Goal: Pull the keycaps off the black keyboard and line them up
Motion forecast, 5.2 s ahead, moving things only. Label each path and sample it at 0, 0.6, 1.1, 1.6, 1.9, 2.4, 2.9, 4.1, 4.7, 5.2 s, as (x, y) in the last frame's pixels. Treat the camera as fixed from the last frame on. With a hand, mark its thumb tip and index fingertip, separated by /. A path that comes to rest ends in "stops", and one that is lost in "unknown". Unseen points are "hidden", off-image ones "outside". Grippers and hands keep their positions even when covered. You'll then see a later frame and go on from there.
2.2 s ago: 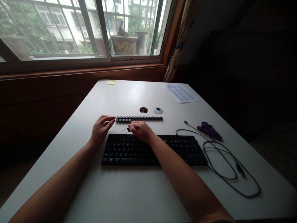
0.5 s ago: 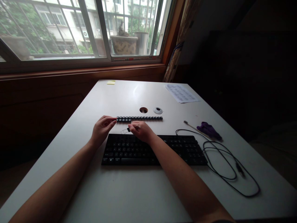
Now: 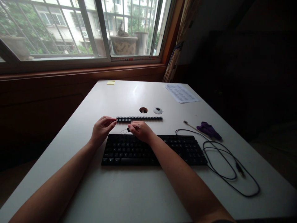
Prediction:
left hand: (116, 122)/(118, 121) (117, 123)/(118, 121) (117, 123)/(118, 121) (117, 123)/(118, 121) (117, 123)/(118, 122) (117, 123)/(118, 122) (117, 123)/(118, 121) (122, 130)/(119, 128) (122, 130)/(120, 129) (118, 125)/(121, 127)
right hand: (129, 126)/(133, 133) (129, 126)/(133, 133) (129, 126)/(133, 133) (129, 126)/(133, 133) (129, 126)/(133, 133) (129, 126)/(133, 133) (130, 125)/(134, 132) (125, 131)/(124, 126) (125, 133)/(124, 129) (128, 131)/(125, 127)

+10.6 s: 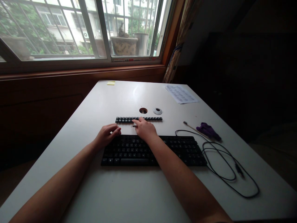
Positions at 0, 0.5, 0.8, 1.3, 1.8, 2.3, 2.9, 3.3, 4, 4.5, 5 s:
wire keycap puller with black handle: (135, 126) (139, 123) (142, 122) (135, 130) (133, 130) (130, 136) (134, 130) (134, 126) stops
black keycap: hidden hidden hidden hidden hidden hidden (131, 138) (127, 134) (126, 135) (125, 134) (123, 132)
left hand: (120, 129)/(120, 135) (121, 129)/(120, 135) (120, 129)/(120, 135) (121, 129)/(120, 135) (121, 130)/(120, 135) (121, 130)/(119, 135) (121, 131)/(121, 134) (123, 137)/(126, 131) (124, 137)/(124, 134) (123, 137)/(124, 134) (123, 136)/(122, 130)
right hand: (137, 127)/(133, 121) (138, 121)/(136, 119) (142, 114)/(138, 120) (133, 121)/(134, 132) (131, 124)/(132, 134) (124, 134)/(128, 138) (132, 121)/(133, 131) (133, 120)/(132, 127) (131, 121)/(130, 127) (130, 122)/(130, 127) (132, 120)/(130, 125)

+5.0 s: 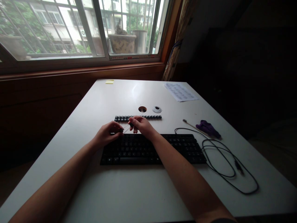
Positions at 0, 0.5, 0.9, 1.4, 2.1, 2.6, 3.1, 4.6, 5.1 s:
wire keycap puller with black handle: (132, 125) (136, 122) (136, 123) (137, 121) (131, 128) (138, 124) (138, 123) hidden hidden
black keycap: (122, 131) (121, 127) (122, 128) (122, 127) (123, 129) (135, 124) (135, 123) stops
right hand: (130, 118)/(129, 124) (136, 114)/(135, 121) (135, 114)/(134, 122) (133, 118)/(132, 123) (125, 130)/(124, 127) (136, 125)/(136, 123) (138, 124)/(136, 121) stops

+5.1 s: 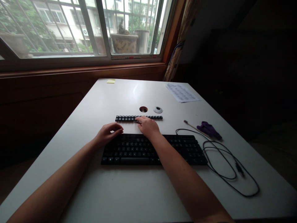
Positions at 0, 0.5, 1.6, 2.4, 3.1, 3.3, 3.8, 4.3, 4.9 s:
wire keycap puller with black handle: hidden (138, 123) (140, 121) (142, 120) (141, 126) (141, 128) (138, 130) (133, 132) (137, 130)
right hand: (140, 124)/(136, 119) (139, 125)/(136, 119) (141, 121)/(140, 120) (143, 118)/(141, 117) (140, 114)/(136, 130) (138, 116)/(137, 131) (133, 121)/(135, 135) (126, 132)/(137, 138) (130, 125)/(135, 134)

